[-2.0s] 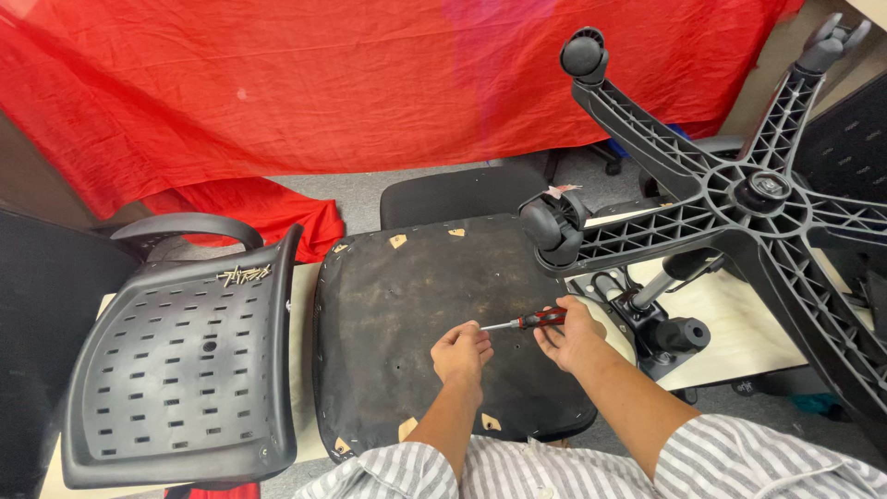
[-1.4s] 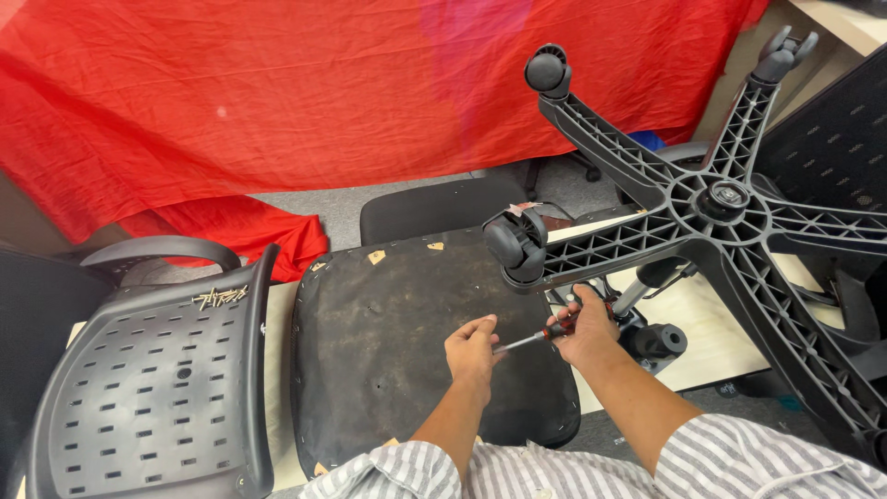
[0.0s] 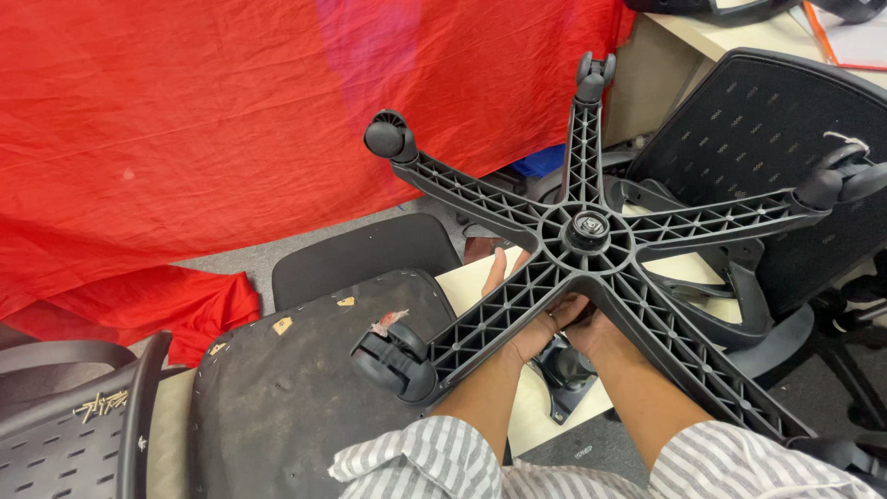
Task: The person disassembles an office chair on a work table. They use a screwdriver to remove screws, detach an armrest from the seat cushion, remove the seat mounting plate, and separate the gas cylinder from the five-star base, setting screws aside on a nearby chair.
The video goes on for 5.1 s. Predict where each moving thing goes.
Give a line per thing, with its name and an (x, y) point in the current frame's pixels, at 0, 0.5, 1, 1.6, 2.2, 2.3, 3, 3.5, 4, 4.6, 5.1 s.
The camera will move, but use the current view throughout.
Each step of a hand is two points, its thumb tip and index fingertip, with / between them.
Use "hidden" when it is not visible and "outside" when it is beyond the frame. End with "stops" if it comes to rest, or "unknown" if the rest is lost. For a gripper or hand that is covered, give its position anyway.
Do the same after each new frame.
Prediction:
red and black screwdriver: hidden hidden (556, 267) (394, 299) (317, 306) (322, 304) (423, 333) (523, 387) (528, 411) (550, 412) (494, 354)
five-star chair base with cylinder and mounting plate: (586, 237) (585, 225) (558, 166) (382, 178) (267, 201) (268, 204) (296, 201) (306, 208) stops
black seat cushion: (340, 409) (340, 409) (340, 409) (340, 409) (340, 409) (340, 409) (340, 409) (362, 389) (361, 378) (387, 358) (365, 373)
left hand: (496, 256)/(543, 243) (507, 243)/(555, 239) (483, 232)/(525, 212) (314, 258)/(348, 233) (233, 301)/(258, 265) (227, 302)/(252, 265) (227, 332)/(244, 295) (251, 479)/(243, 472) (258, 488)/(247, 490) (301, 450)/(279, 454) (326, 386)/(231, 359)
right hand: (586, 281)/(573, 277) (587, 263)/(581, 264) (578, 211)/(563, 208) (392, 215)/(381, 217) (301, 235)/(297, 233) (304, 234)/(304, 233) (402, 302)/(388, 293) (471, 361)/(487, 365) (478, 380)/(497, 385) (505, 382)/(517, 379) (462, 326)/(461, 328)

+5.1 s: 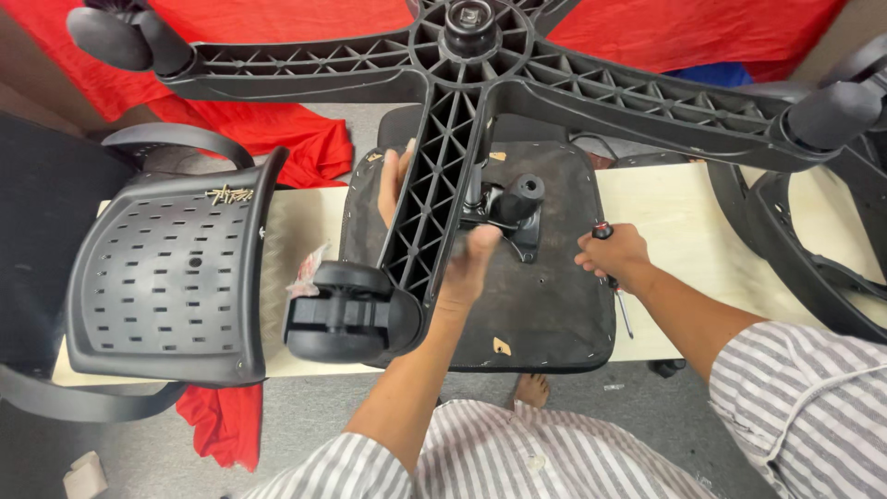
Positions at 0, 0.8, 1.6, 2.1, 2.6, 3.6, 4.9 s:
red and black screwdriver: (611, 281) (531, 196) (518, 205) (527, 203) (545, 207) (553, 289) (685, 234)
five-star chair base with cylinder and mounting plate: (470, 39) (462, 40) (463, 45) (467, 46) (484, 54) (509, 64) (667, 48)
left hand: (496, 235)/(403, 178) (416, 204)/(400, 195) (460, 244)/(428, 220) (454, 261)/(436, 228) (461, 269)/(444, 236) (480, 280)/(455, 265) (600, 175)/(592, 161)
right hand: (585, 242)/(581, 245) (520, 208)/(531, 176) (509, 216)/(522, 166) (520, 218)/(523, 167) (548, 224)/(535, 171) (548, 299)/(549, 273) (724, 119)/(663, 131)

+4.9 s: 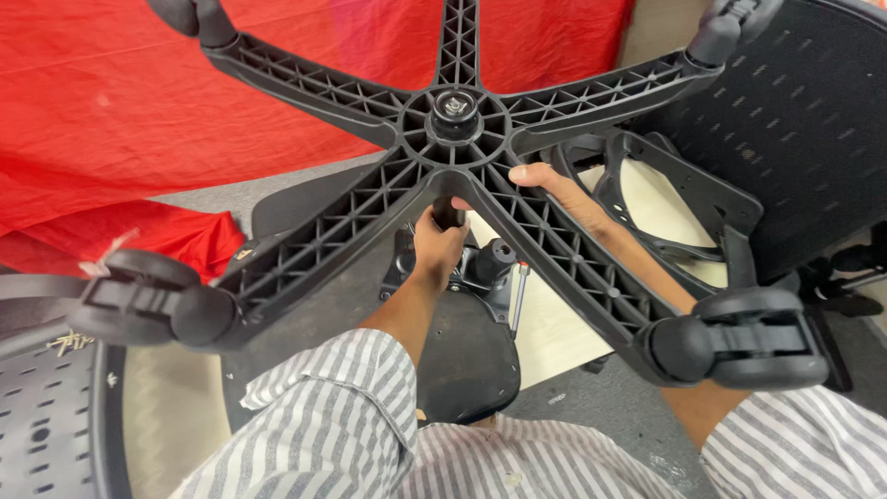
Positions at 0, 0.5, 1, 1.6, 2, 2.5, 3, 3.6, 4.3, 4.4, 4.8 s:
red and black screwdriver: (524, 269) (531, 277) (547, 258) (563, 241) (556, 248) (548, 256) (540, 263) (578, 334) (682, 299) stops
five-star chair base with cylinder and mounting plate: (455, 125) (539, 108) (597, 105) (619, 114) (623, 116) (633, 115) (598, 130) (609, 118) (609, 118) (601, 111) (562, 115)
black seat cushion: (371, 333) (371, 333) (371, 333) (349, 332) (355, 335) (361, 335) (358, 341) (346, 349) stops
black plastic loop armrest: (672, 215) (672, 215) (672, 215) (672, 215) (672, 215) (672, 215) (672, 215) (672, 215) (672, 215) (672, 215) outside
left hand: (464, 221)/(455, 209) (513, 210)/(504, 182) (456, 227)/(445, 213) (334, 402)/(265, 403) (330, 402)/(270, 404) (325, 411)/(272, 419) (317, 406)/(277, 430) (432, 346)/(429, 339) (566, 308)/(558, 292) (580, 303)/(568, 293) (605, 285)/(598, 284)
right hand: (516, 172)/(483, 185) (566, 178)/(541, 171) (600, 158)/(557, 161) (618, 153)/(576, 154) (607, 155)/(572, 158) (599, 151)/(573, 152) (591, 165)/(572, 183) (569, 279)/(568, 266) (671, 286)/(672, 280) (686, 280)/(686, 278) (699, 263)/(688, 272)

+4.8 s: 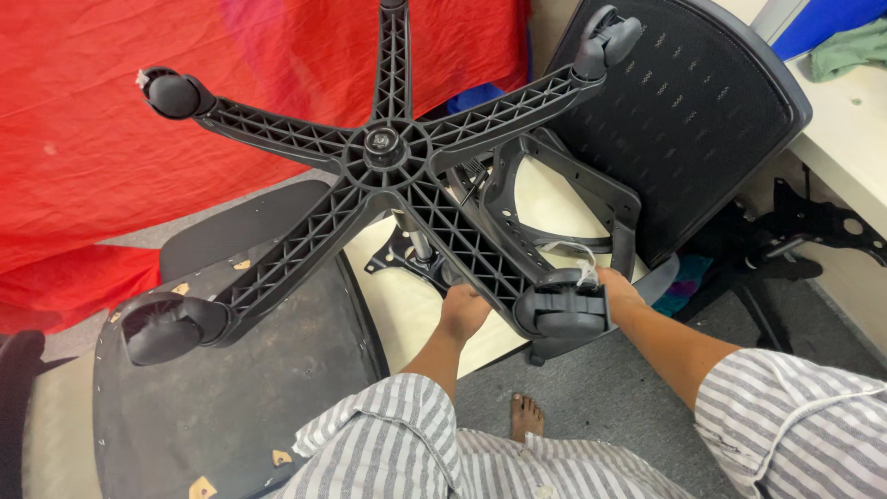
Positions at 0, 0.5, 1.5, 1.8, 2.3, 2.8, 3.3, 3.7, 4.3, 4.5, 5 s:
red and black screwdriver: (564, 302) (571, 298) (544, 373) (501, 392) (521, 386) (462, 458) (442, 457) (360, 463) (306, 477) (311, 472) (319, 433)
five-star chair base with cylinder and mounting plate: (384, 152) (358, 175) (385, 161) stops
black plastic loop armrest: (561, 215) (555, 225) (565, 293) (555, 341) (468, 458) outside outside outside outside outside outside
left hand: (493, 297)/(492, 295) (497, 302)/(487, 295) (512, 337)/(491, 355) (504, 342)/(505, 353) (433, 415)/(442, 422) (354, 487)/outside outside outside (268, 491)/(295, 492) (277, 483)/(291, 487) (266, 476)/(273, 490)
right hand: (585, 266)/(581, 274) (560, 312)/(571, 282) (547, 403)/(562, 386) (495, 425)/(516, 403) (520, 390)/(532, 393) (393, 426)/(389, 406) (397, 380)/(405, 393) (288, 377)/(306, 390) (226, 426)/(261, 405) (228, 419)/(258, 401) (265, 367)/(283, 374)

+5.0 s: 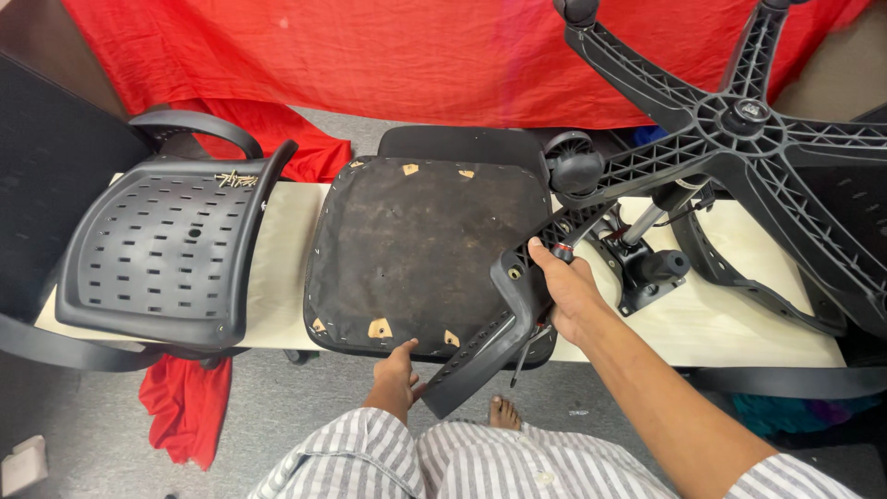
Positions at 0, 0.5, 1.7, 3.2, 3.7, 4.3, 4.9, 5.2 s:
red and black screwdriver: (543, 316) (536, 294) (530, 302) (539, 302) (538, 287) (540, 257) stops
black seat cushion: (430, 254) (428, 251) (434, 266) (435, 234) (432, 237) (438, 243) (459, 244) (461, 239)
black plastic loop armrest: (518, 294) (506, 277) (502, 282) (515, 285) (513, 274) (511, 270) stops
left hand: (415, 341)/(403, 358) (408, 330)/(398, 355) (399, 357)/(390, 372) (358, 313)/(353, 248) (366, 327)/(352, 298) (433, 352)/(400, 349) (436, 345)/(437, 341) (397, 301)/(437, 241)
right hand: (534, 241)/(527, 257) (517, 225)/(515, 241) (516, 234)/(519, 249) (521, 240)/(524, 251) (522, 228)/(523, 238) (510, 224)/(513, 234) stops

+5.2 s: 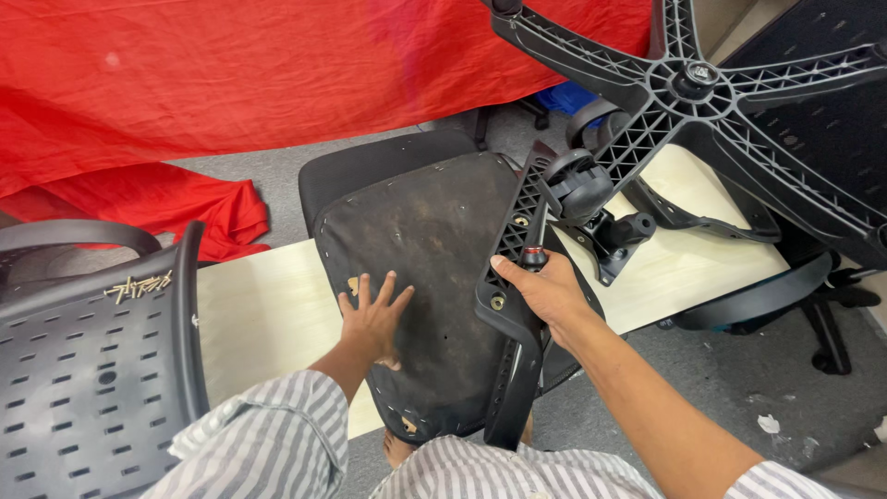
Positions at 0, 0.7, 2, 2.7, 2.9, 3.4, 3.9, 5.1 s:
red and black screwdriver: (535, 284) (526, 257) (609, 323) (564, 404) (550, 413) (508, 443) (494, 443) (610, 391)
black seat cushion: (446, 291) (420, 315) (421, 318) (425, 304) (427, 299) (421, 310) (430, 317) (430, 317)
black plastic loop armrest: (509, 308) (502, 288) (577, 314) (566, 355) (568, 365) (518, 404) (514, 397) (497, 409)
left hand: (391, 371)/(408, 288) (393, 436)/(354, 367) (486, 421)/(476, 400) (435, 467)/(433, 402) (419, 472)/(433, 409) (398, 461)/(422, 428) (481, 467)/(446, 379) (432, 454)/(414, 401)
right hand: (496, 261)/(502, 267) (486, 245)/(490, 255) (564, 271)/(568, 277) (558, 334)/(568, 334) (554, 346)/(566, 356) (513, 383)/(510, 401) (481, 387)/(481, 401) (561, 362)/(564, 344)

